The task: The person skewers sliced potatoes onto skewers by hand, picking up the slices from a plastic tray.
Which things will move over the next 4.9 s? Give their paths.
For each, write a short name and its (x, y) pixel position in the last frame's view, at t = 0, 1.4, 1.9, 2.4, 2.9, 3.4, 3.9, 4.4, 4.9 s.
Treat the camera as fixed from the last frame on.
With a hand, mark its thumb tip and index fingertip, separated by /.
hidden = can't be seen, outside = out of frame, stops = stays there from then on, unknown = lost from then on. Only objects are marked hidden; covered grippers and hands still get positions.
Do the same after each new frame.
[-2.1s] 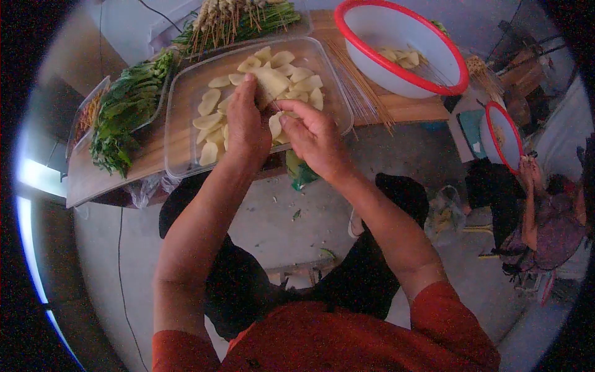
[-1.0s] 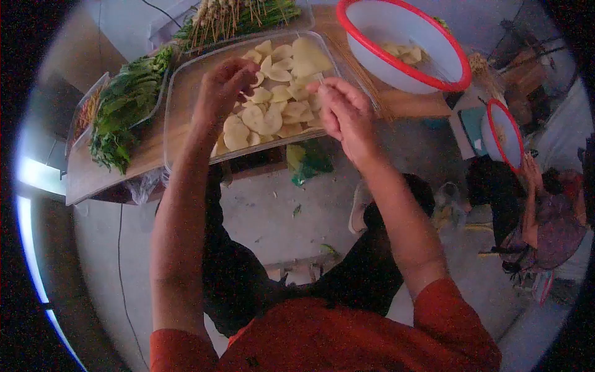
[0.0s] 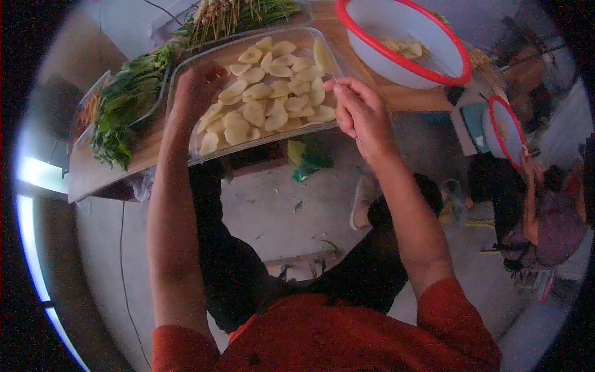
skewer with potato slices: (324, 60) (292, 75) (270, 88) stops
round potato slice: hidden (234, 69) (244, 60) (239, 59) (236, 56) (226, 56) (226, 55) (237, 55) (243, 55)
left hand: (225, 79)/(222, 74) (218, 75)/(226, 72) (226, 63)/(234, 60) (227, 62)/(234, 57) (227, 62)/(236, 49) (223, 61)/(232, 56) (220, 60)/(230, 56) (219, 60)/(234, 55) (224, 63)/(235, 54)
right hand: (338, 86)/(327, 90) (311, 97)/(301, 103) (291, 111)/(281, 115) (295, 110)/(285, 113) (297, 112)/(288, 115) (297, 115)/(288, 118) stops

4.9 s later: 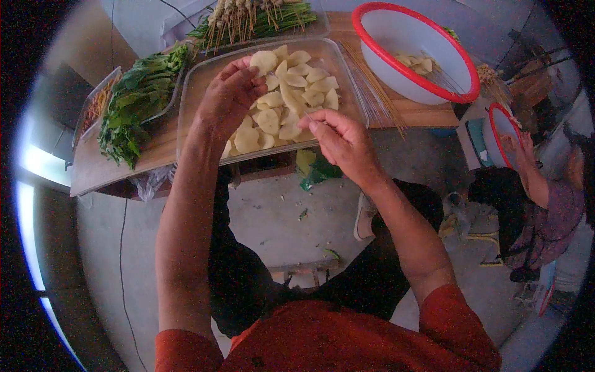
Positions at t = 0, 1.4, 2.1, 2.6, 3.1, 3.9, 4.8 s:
left hand: (244, 69)/(254, 60) (240, 68)/(250, 62) (241, 67)/(246, 64) (251, 70)/(251, 75) (260, 73)/(264, 75) (258, 72)/(261, 74) (263, 71)/(269, 76)
right hand: (314, 123)/(304, 130) (311, 125)/(303, 128) (312, 127)/(310, 118) (312, 127)/(309, 117) (312, 122)/(309, 113) (310, 120)/(302, 118) (307, 123)/(304, 110)

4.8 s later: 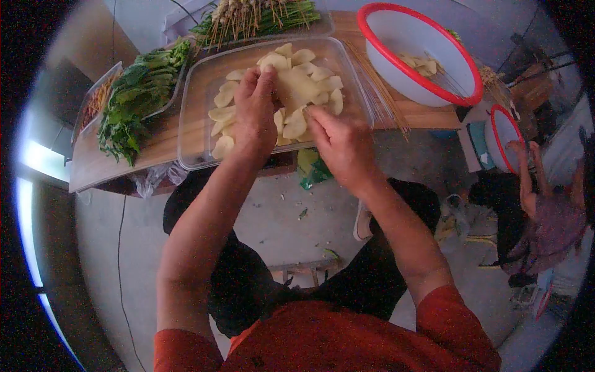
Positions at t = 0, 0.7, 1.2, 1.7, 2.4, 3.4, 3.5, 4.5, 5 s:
skewer with potato slices: (297, 89) (297, 89) (297, 89) (305, 78) (331, 87) (331, 75) (321, 74) (297, 93) (304, 96)
round potato slice: (274, 64) (277, 65) (277, 63) (246, 31) hidden hidden hidden hidden hidden
left hand: (270, 68)/(276, 74) (270, 70)/(278, 75) (270, 68)/(275, 74) (245, 52)/(246, 48) (475, 172)/(489, 153) (248, 92)/(249, 81) (251, 100)/(251, 85) (249, 67)/(260, 60) (260, 66)/(266, 64)
right hand: (313, 122)/(312, 110) (313, 118)/(301, 118) (314, 116)/(300, 118) (314, 100)/(300, 101) (341, 116)/(331, 120) (345, 99)/(328, 100) (334, 99)/(318, 100) (317, 119)/(303, 124) (322, 123)/(310, 128)

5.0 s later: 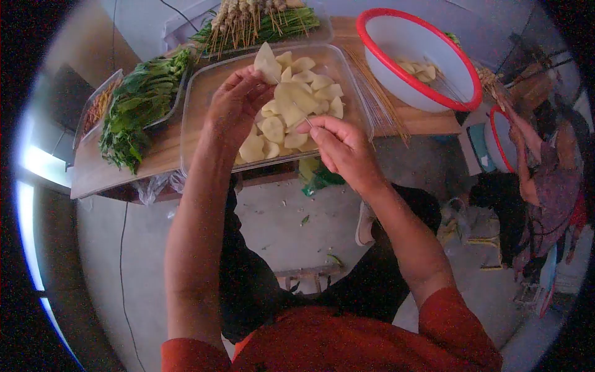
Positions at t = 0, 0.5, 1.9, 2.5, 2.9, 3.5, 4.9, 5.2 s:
skewer with potato slices: (296, 103) (288, 98) (281, 96) (282, 96) (282, 95) (284, 94) (273, 93) (274, 92)
pointed potato slice: (267, 63) (261, 61) (262, 68) (264, 69) (265, 69) (268, 67) (255, 68) (254, 66)
right hand: (314, 130)/(303, 134) (305, 123)/(294, 127) (300, 128)/(293, 124) (299, 128)/(293, 119) (298, 127)/(291, 119) (300, 130)/(291, 126) (296, 127)/(293, 122) (297, 124)/(293, 120)

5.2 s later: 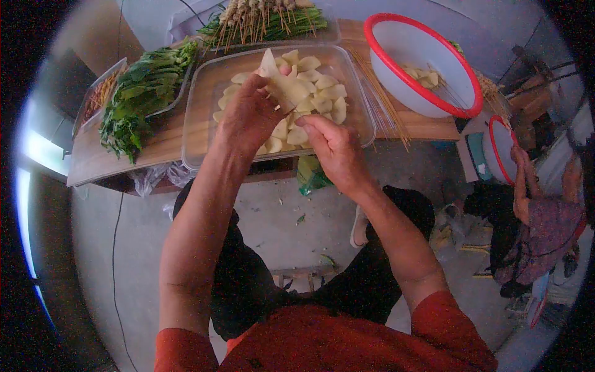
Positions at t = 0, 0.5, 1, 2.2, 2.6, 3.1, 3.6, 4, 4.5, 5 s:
skewer with potato slices: (287, 92) (294, 83) (280, 92) (286, 94) (287, 94) (265, 82) (380, 32) (421, 77) stops
pointed potato slice: (269, 65) (278, 63) (266, 68) (272, 70) (273, 70) (242, 64) (367, 8) hidden hidden hidden
left hand: (263, 72)/(281, 69) (286, 82)/(299, 81) (253, 59)/(289, 62) (258, 67)/(293, 75) (257, 67)/(294, 77) (216, 66)/(271, 53) (219, 67)/(265, 61) (213, 69)/(257, 66) (218, 65)/(258, 66) (214, 68)/(250, 69)
right hand: (309, 126)/(305, 122) (313, 121)/(309, 117) (304, 127)/(295, 133) (305, 122)/(303, 121) (302, 121)/(301, 118) (313, 142)/(313, 132) (435, 92)/(435, 82) (448, 90)/(447, 88) (304, 229)/(216, 225) (200, 233)/(192, 204)

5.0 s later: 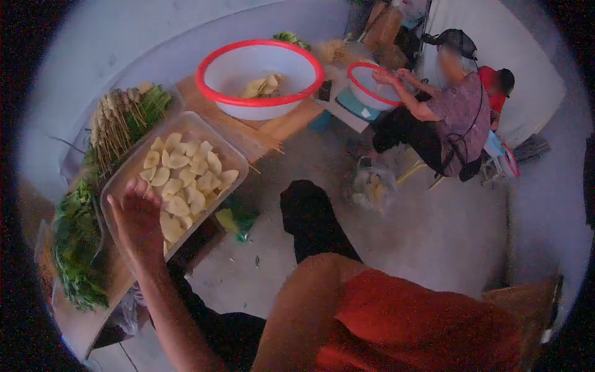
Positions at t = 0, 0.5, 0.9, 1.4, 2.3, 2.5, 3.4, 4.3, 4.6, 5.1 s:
thin bare skewer: hidden hidden hidden hidden (240, 209) (231, 224) (170, 156) (209, 120) (202, 129) (192, 141)
left hand: (111, 195)/(134, 180) (109, 197)/(130, 182) (117, 192)/(138, 177) (115, 194)/(137, 181) (135, 183)/(144, 175) (134, 184)/(139, 177) (131, 189)/(132, 181) (180, 192)/(179, 173) (149, 186)/(146, 174) (190, 189)/(181, 179)
right hand: (175, 308)/(159, 296) (211, 238)/(198, 220) (253, 148)/(252, 146) (251, 144)/(249, 139) (256, 216)/(257, 209) (253, 230)/(253, 223) (188, 168)/(186, 171) (221, 129)/(216, 136) (214, 140)/(212, 144) (206, 152)/(205, 156)

